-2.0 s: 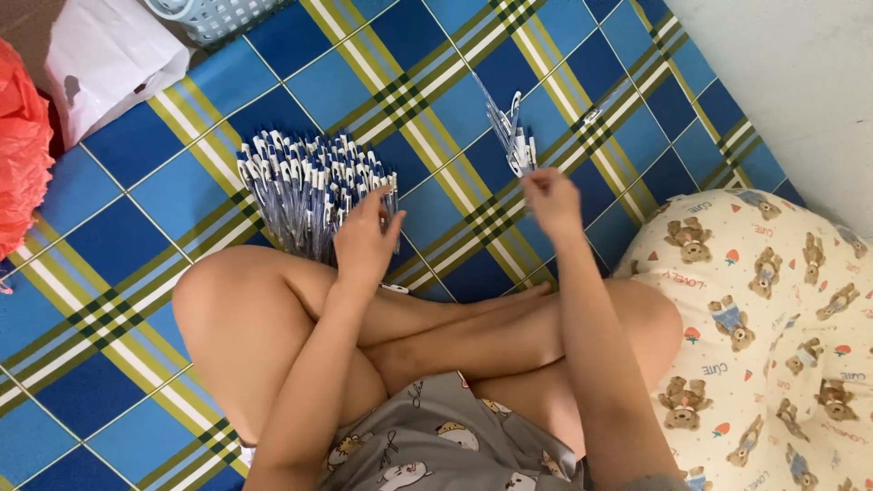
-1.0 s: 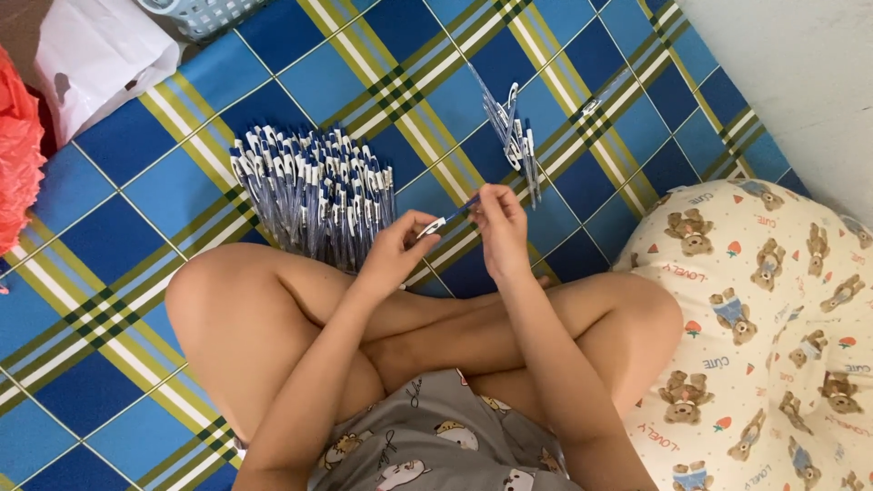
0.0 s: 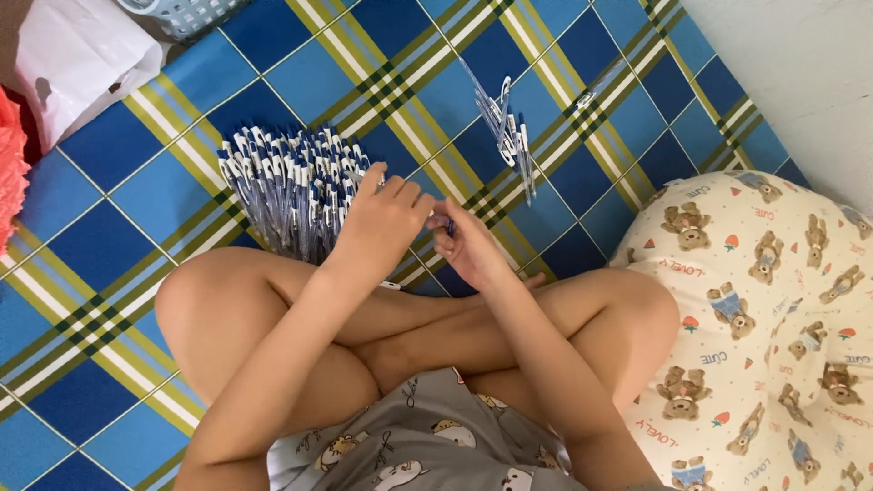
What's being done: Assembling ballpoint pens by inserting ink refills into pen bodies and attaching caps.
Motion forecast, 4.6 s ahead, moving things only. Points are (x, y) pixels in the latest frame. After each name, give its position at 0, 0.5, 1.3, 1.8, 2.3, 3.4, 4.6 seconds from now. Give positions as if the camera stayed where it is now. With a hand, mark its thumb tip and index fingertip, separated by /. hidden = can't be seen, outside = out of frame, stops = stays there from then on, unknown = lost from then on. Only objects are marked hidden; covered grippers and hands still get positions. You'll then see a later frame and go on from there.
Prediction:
clear ballpoint pen with white clip: (406, 215) (360, 195) (393, 242) (391, 229) (402, 229) (406, 244) hidden
left hand: (413, 206)/(418, 205) (392, 198)/(396, 187) (396, 225)/(406, 211) (400, 233)/(408, 211) (406, 235)/(413, 215) (415, 248)/(428, 231) (421, 220)/(419, 207)
right hand: (449, 198)/(432, 209) (459, 197)/(451, 199) (452, 199)/(448, 211) (483, 179)/(474, 192) (441, 195)/(440, 196) (442, 217)/(456, 252) (436, 261)/(439, 258)

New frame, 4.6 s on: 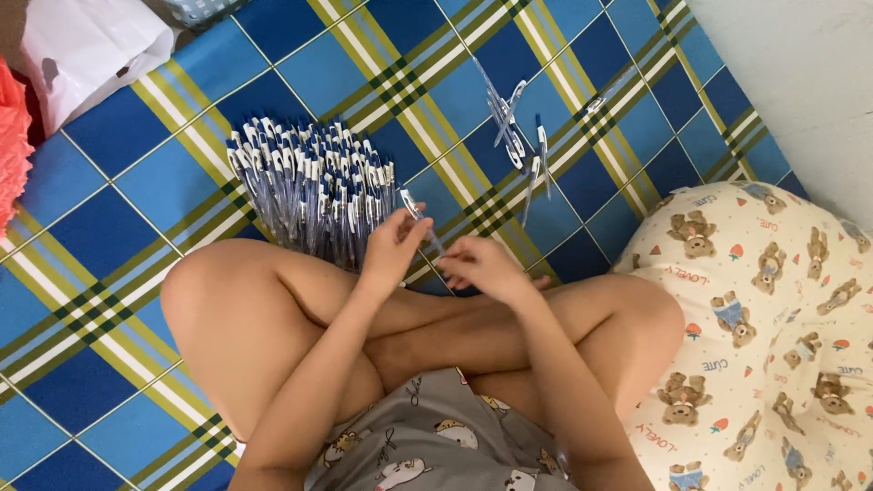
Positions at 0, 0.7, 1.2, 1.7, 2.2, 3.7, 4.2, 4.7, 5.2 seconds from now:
clear ballpoint pen with white clip: (426, 229) (438, 229) (410, 219) (379, 202) (384, 236) (407, 229) (420, 233) (415, 240) (345, 214)
thin ink refill: hidden hidden hidden (436, 213) (459, 197) hidden hidden hidden hidden
left hand: (429, 221)/(427, 209) (433, 235)/(442, 226) (420, 223)/(423, 216) (390, 204)/(400, 204) (379, 217)/(398, 214) (410, 232)/(418, 217) (422, 239)/(427, 222) (414, 244)/(421, 234) (362, 224)/(347, 207)
right hand: (443, 264)/(444, 260) (468, 189)/(460, 191) (455, 199)/(443, 204) (443, 211)/(439, 205) (471, 187)/(461, 200) (478, 190)/(456, 189) (465, 194)/(453, 194) (421, 221)/(446, 250) (532, 190)/(540, 185)

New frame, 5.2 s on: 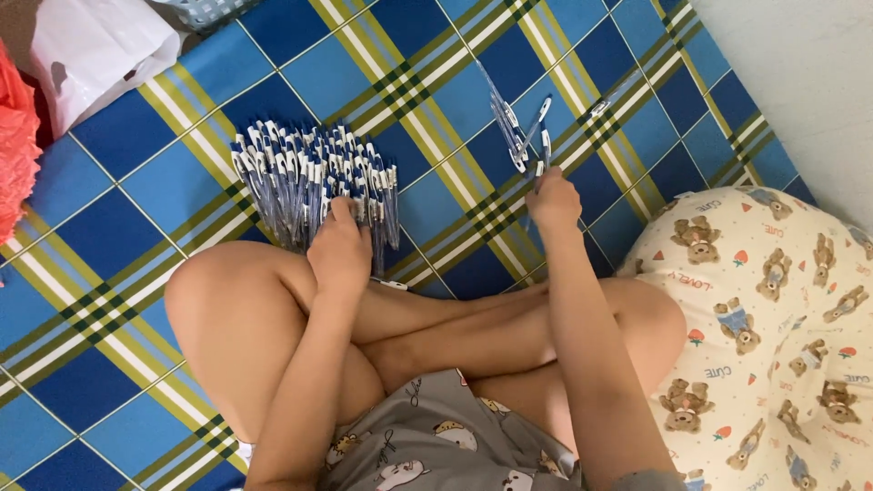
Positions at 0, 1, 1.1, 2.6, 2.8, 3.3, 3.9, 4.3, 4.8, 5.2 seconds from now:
clear ballpoint pen with white clip: (535, 191) (434, 239) (435, 238) (376, 217) (393, 240) (404, 236) (412, 237) (423, 240) (413, 243) (387, 226)
left hand: (363, 228)/(348, 211) (433, 247)/(436, 240) (432, 246)/(437, 239) (388, 211)/(392, 191) (391, 217)/(407, 216) (407, 232)/(416, 225) (417, 239)/(423, 227) (424, 246)/(431, 231) (416, 245)/(422, 234) (396, 235)/(398, 225)
right hand: (534, 194)/(542, 190) (456, 208)/(446, 208) (456, 207)/(448, 207) (474, 196)/(464, 202) (471, 195)/(463, 212) (493, 185)/(479, 204) (462, 206)/(451, 201) (473, 199)/(455, 198) (447, 215)/(453, 243) (456, 183)/(465, 210)

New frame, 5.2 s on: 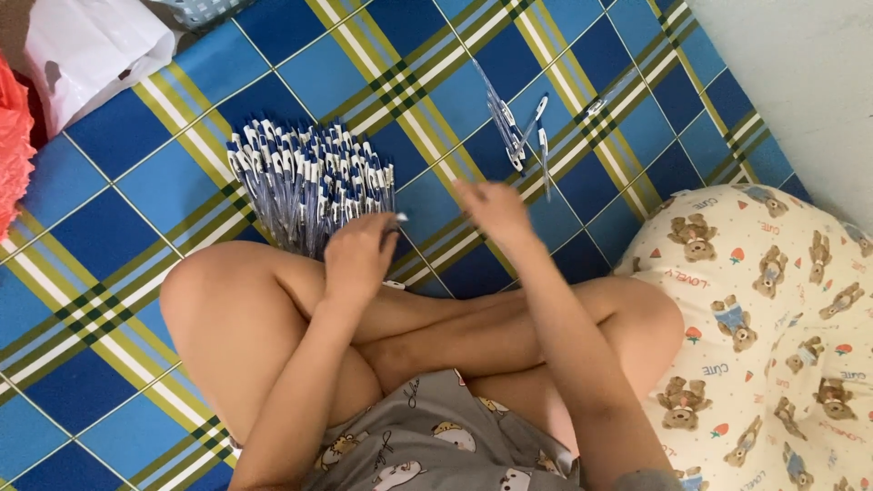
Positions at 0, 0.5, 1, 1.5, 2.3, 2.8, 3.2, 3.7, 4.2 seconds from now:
clear ballpoint pen with white clip: (385, 224) (339, 215) hidden hidden hidden hidden hidden hidden hidden
clear ballpoint pen with white clip: (532, 124) (528, 128) (402, 232) (426, 245) (407, 231) (358, 212) (384, 255) (396, 254) (403, 246)
thin ink refill: hidden hidden hidden hidden hidden (439, 212) (453, 219) (462, 218) (459, 213)
left hand: (395, 233)/(396, 224) (357, 225)/(343, 211) (397, 216)/(406, 203) (435, 243)/(435, 231) (419, 225)/(418, 223) (389, 213)/(394, 201) (387, 223)/(407, 212) (408, 235)/(419, 229) (418, 249)/(415, 228)
right hand: (454, 181)/(463, 209) (513, 155)/(518, 167) (416, 265)/(419, 268) (441, 220)/(437, 216) (437, 215)/(416, 224) (459, 214)/(456, 207) (465, 202)/(458, 214) (466, 200)/(463, 214) (481, 193)/(478, 213)

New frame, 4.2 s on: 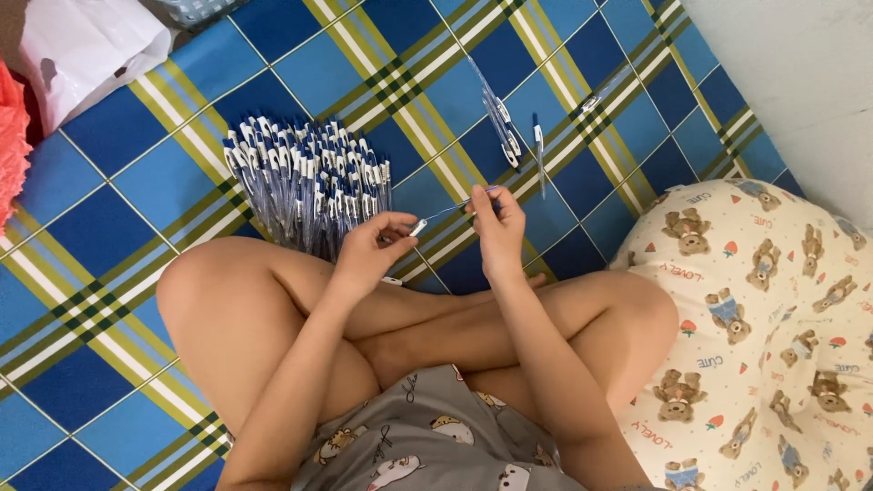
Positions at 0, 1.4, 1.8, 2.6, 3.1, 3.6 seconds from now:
clear ballpoint pen with white clip: (540, 155) (540, 155) (540, 155) (449, 197) (405, 237) (422, 238)
left hand: (416, 243)/(414, 221) (421, 250)/(426, 235) (409, 239)/(414, 225) (411, 220)/(405, 208) (417, 229)/(411, 223) (429, 242)/(426, 230)
right hand: (479, 186)/(476, 206) (437, 220)/(448, 237) (447, 189)/(457, 230) (450, 233)/(456, 228) (406, 274)/(410, 262) (435, 211)/(428, 212)

